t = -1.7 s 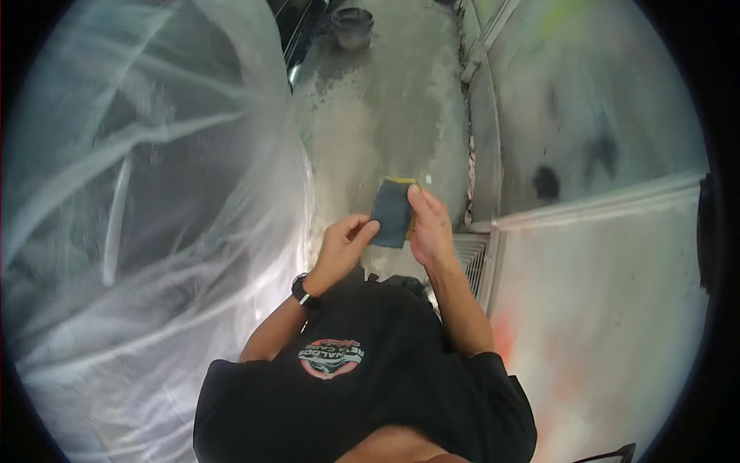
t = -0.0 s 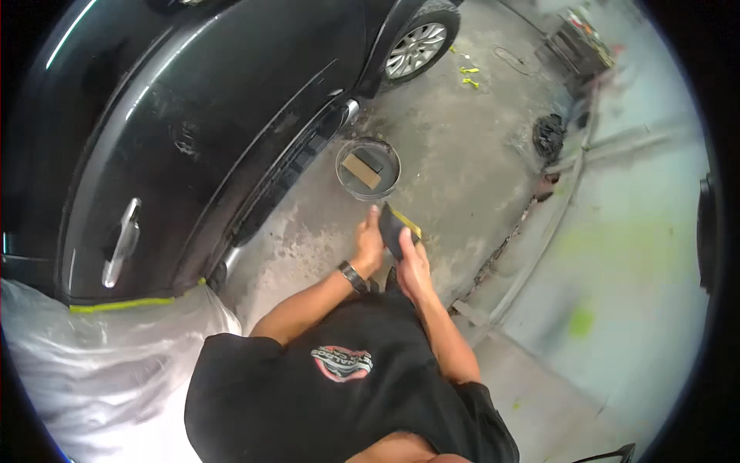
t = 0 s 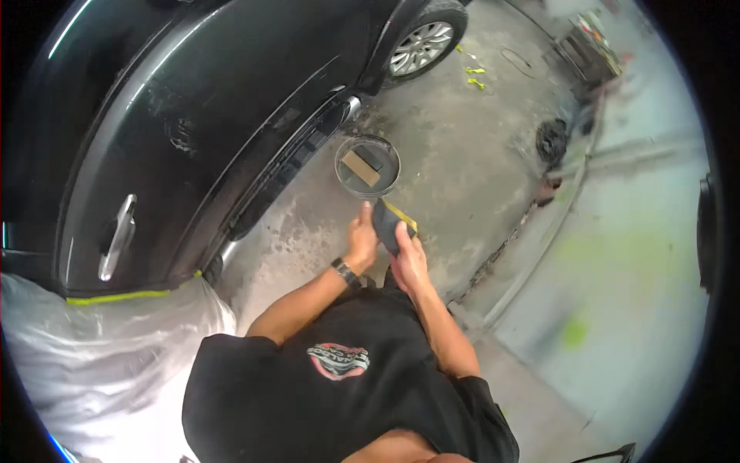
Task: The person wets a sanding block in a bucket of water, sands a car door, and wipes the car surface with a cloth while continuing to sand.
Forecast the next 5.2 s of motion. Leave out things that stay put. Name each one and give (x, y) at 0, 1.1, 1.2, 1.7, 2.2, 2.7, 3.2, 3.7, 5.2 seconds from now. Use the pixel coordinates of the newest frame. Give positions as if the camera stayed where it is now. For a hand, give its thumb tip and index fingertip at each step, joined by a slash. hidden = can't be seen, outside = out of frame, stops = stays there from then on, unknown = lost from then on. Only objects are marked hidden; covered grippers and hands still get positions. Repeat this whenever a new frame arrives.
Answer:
yellow sanding block wrapped in gray sandpaper: (392, 225) (371, 171) (369, 175) (367, 182) outside outside outside outside outside
left hand: (366, 201)/(381, 214) (364, 191)/(363, 192) (365, 183)/(360, 179) (356, 190)/(352, 196) (201, 93)/(201, 59) (167, 111)/(149, 70) stops
right hand: (400, 226)/(393, 220) (363, 168)/(368, 158) (361, 172)/(367, 164) (376, 173)/(368, 176) outside (258, 5)/outside (252, 13)/outside outside outside

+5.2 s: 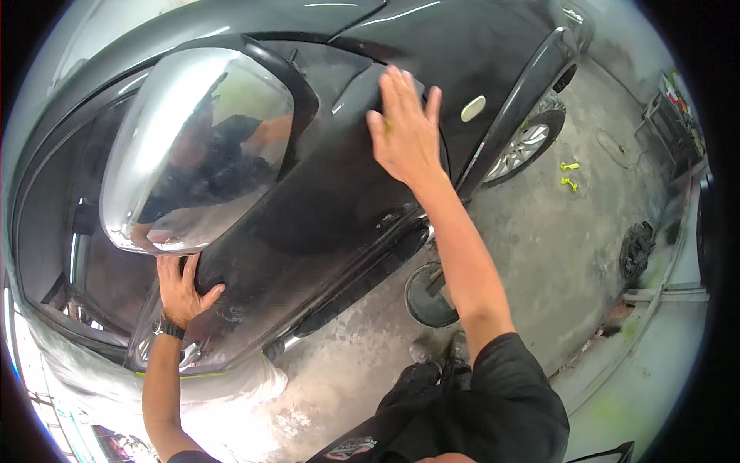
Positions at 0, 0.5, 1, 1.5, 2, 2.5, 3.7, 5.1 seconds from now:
yellow sanding block wrapped in gray sandpaper: (402, 100) (384, 98) (423, 116) (404, 105) (392, 121) (376, 130) (372, 114) (408, 109)
right hand: (370, 116)/(389, 78) (360, 111)/(377, 74) (397, 123)/(416, 87) (367, 115)/(397, 79) (355, 142)/(376, 101) (342, 150)/(360, 108) (339, 139)/(355, 96) (369, 121)/(387, 85)

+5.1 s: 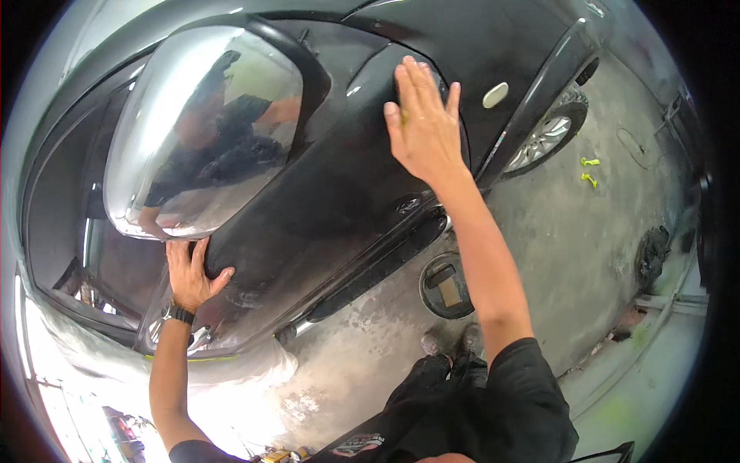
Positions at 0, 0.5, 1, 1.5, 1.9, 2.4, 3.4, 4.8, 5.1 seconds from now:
yellow sanding block wrapped in gray sandpaper: (421, 90) (404, 79) (328, 148) (379, 100) (348, 226) (358, 220) (382, 203) (262, 200) (278, 181)
left hand: (228, 269)/(201, 231) (229, 267)/(202, 228) (226, 269)/(199, 230) (226, 268)/(198, 232) (233, 268)/(204, 231) outside (177, 432)/(248, 396) unknown
right hand: (380, 103)/(398, 65) (363, 95)/(386, 59) (291, 186)/(301, 138) (344, 130)/(361, 87) (330, 257)/(331, 223) (539, 387)/(537, 387) (376, 200)/(375, 165) (239, 231)/(240, 188) (241, 211)/(252, 170)

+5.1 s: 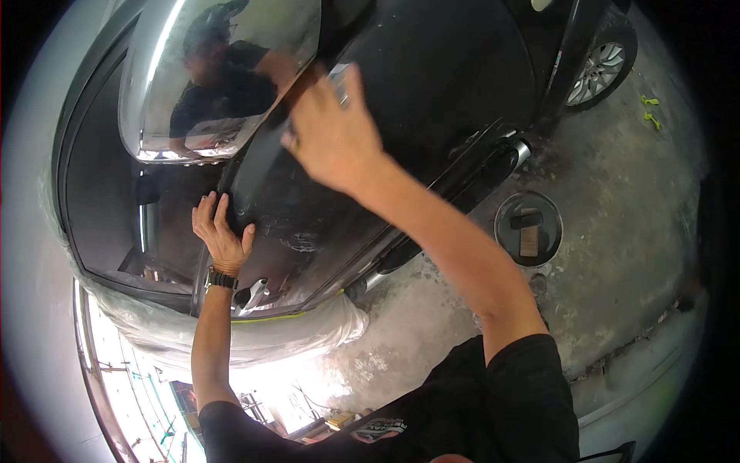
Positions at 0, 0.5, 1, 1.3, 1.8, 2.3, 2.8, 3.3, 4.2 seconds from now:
yellow sanding block wrapped in gray sandpaper: (325, 97) (363, 44) (308, 110) (304, 109) (353, 47) (327, 86) outside (357, 60) outside
right hand: (287, 134)/(293, 89) (314, 72)/(332, 33) (284, 145)/(285, 107) (280, 142)/(281, 101) (297, 84)/(307, 36) (296, 122)/(302, 84) outside (331, 84)/(333, 48) outside

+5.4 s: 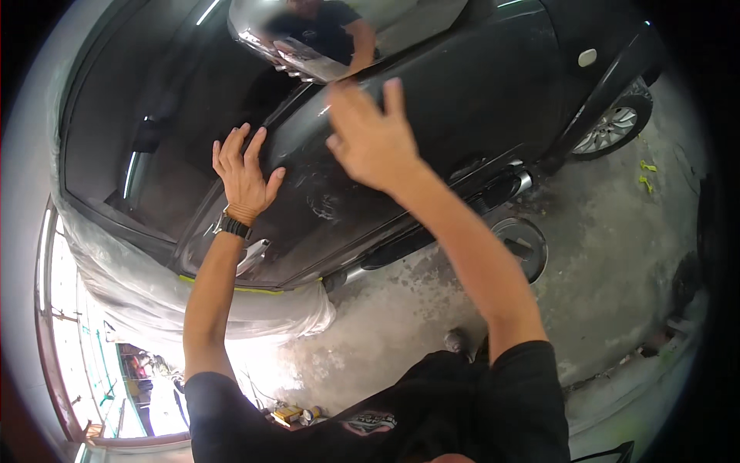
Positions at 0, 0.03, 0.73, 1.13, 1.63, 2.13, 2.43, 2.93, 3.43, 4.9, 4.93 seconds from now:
yellow sanding block wrapped in gray sandpaper: (357, 106) (377, 95) (448, 55) (458, 45) (386, 88) (473, 43) (448, 60) (337, 136) (363, 107) (384, 93) (389, 92)
right hand: (340, 123)/(349, 83) (350, 116)/(358, 77) (410, 63)/(424, 38) (413, 45)/(434, 24) (342, 111)/(358, 73) (431, 58)/(446, 30) (402, 74)/(425, 43) (308, 177)/(313, 132) (332, 140)/(336, 95) (337, 133)/(343, 89) (351, 118)/(363, 73)

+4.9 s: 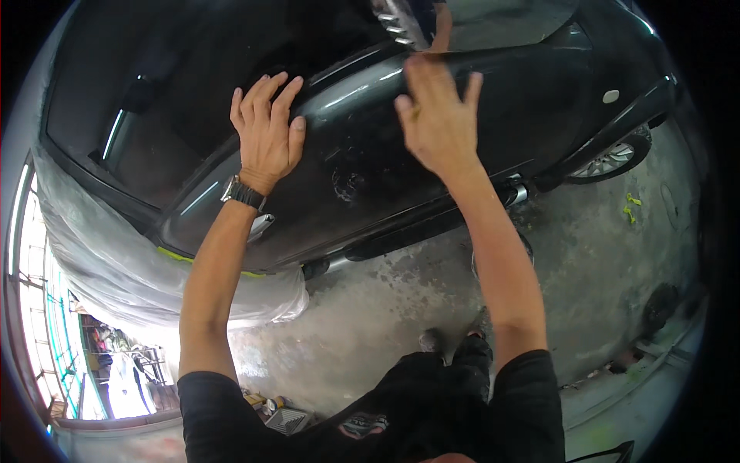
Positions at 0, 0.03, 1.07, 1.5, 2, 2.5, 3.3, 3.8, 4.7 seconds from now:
yellow sanding block wrapped in gray sandpaper: (431, 86) (437, 85) (486, 76) (509, 70) (506, 264) (493, 270) (375, 106) (380, 106) (505, 66)
left hand: (299, 117)/(295, 80) (304, 114)/(300, 77) (292, 122)/(285, 85) (289, 127)/(273, 86) (250, 124)/(219, 81) (206, 144)/(177, 88) (300, 123)/(271, 80) (297, 121)/(274, 84) (289, 127)/(268, 90)
right hand: (374, 115)/(391, 72) (391, 103)/(415, 61) (422, 84)/(438, 53) (475, 76)/(488, 47) (495, 260)/(506, 255) (494, 260)/(494, 262) (341, 136)/(356, 87) (370, 126)/(376, 84) (449, 71)/(469, 51)

